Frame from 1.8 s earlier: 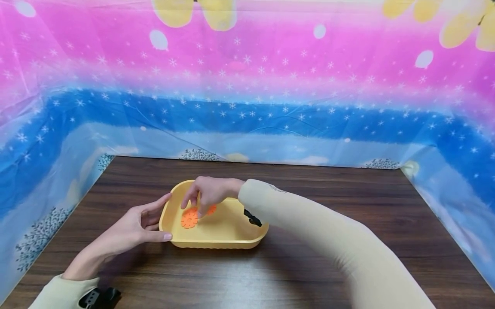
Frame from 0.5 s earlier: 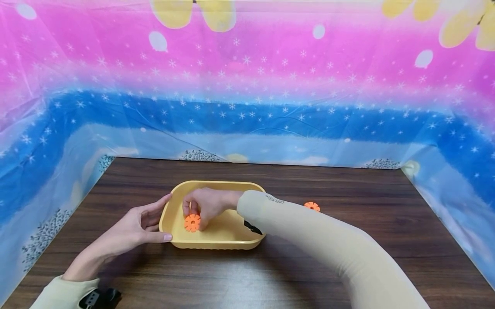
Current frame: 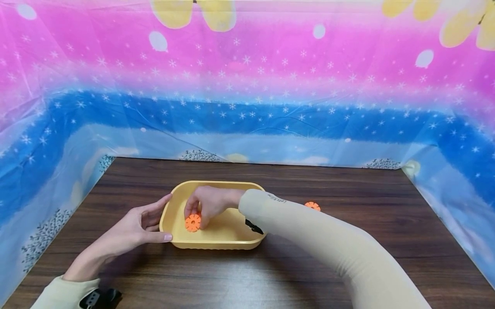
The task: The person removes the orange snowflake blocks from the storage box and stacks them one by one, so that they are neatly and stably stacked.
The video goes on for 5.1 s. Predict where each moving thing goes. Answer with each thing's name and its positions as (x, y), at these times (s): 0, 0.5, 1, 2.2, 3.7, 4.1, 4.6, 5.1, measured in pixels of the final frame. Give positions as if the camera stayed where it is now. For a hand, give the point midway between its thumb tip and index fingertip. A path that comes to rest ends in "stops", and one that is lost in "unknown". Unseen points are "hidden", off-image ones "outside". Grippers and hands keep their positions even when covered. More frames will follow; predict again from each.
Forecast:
orange snowflake block: (193, 223) (191, 218) (192, 212) (233, 198) (301, 203) (311, 207) stops
right hand: (193, 220) (190, 215) (191, 209) (230, 196) (295, 202) (305, 204) stops

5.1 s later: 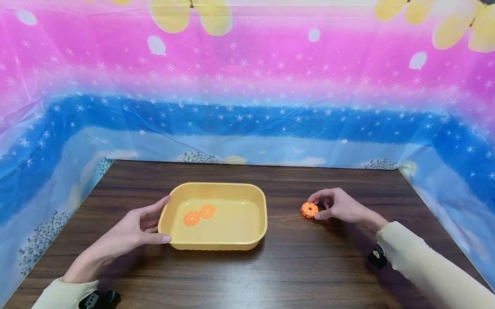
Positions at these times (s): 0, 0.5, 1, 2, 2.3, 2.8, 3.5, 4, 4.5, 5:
right hand: (304, 206) (304, 207) (300, 199) (235, 199) (219, 204) (202, 206) (192, 211) (192, 214) stops

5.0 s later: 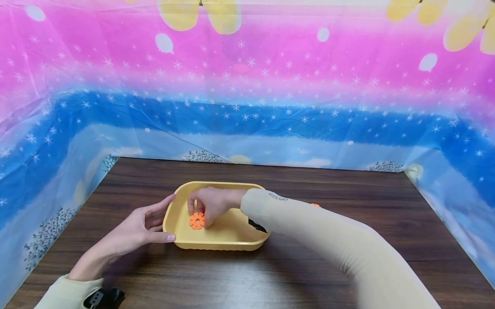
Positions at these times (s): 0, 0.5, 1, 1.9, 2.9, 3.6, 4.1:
orange snowflake block: (197, 221) (198, 220) (196, 220) (196, 212) (199, 204) (219, 202) (237, 203)
right hand: (197, 217) (198, 217) (196, 217) (195, 209) (198, 201) (219, 200) (234, 201)

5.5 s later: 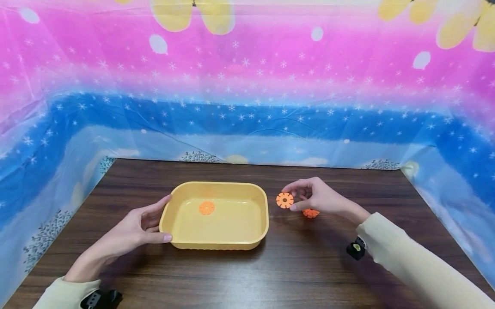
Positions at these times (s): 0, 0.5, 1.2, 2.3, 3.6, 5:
orange snowflake block: (285, 200) (300, 203) (312, 208) stops
right hand: (280, 198) (295, 201) (306, 205) (306, 206) (262, 194) (211, 209)

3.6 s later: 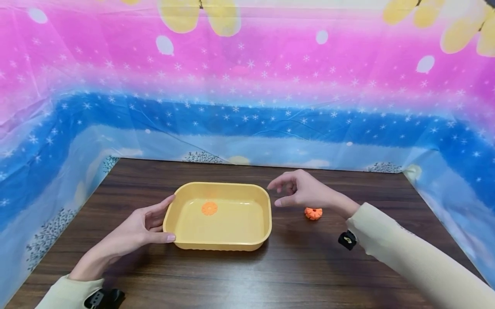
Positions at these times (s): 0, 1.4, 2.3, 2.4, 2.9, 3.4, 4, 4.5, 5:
orange snowflake block: (210, 208) (210, 208) (211, 214) (211, 214) (212, 218) (210, 223) (214, 226) (213, 225) (214, 221)
right hand: (266, 195) (214, 209) (213, 212) (213, 212) (214, 215) (212, 219) (214, 222) (213, 222) (214, 218)

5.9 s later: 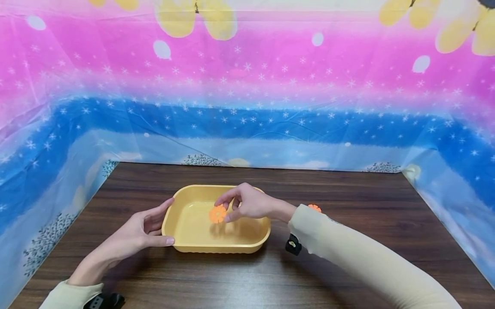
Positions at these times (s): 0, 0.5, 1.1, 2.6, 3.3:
orange snowflake block: (218, 214) (228, 211) (249, 206) (306, 207) (317, 209)
right hand: (217, 211) (227, 208) (246, 204) (301, 206) (312, 207)

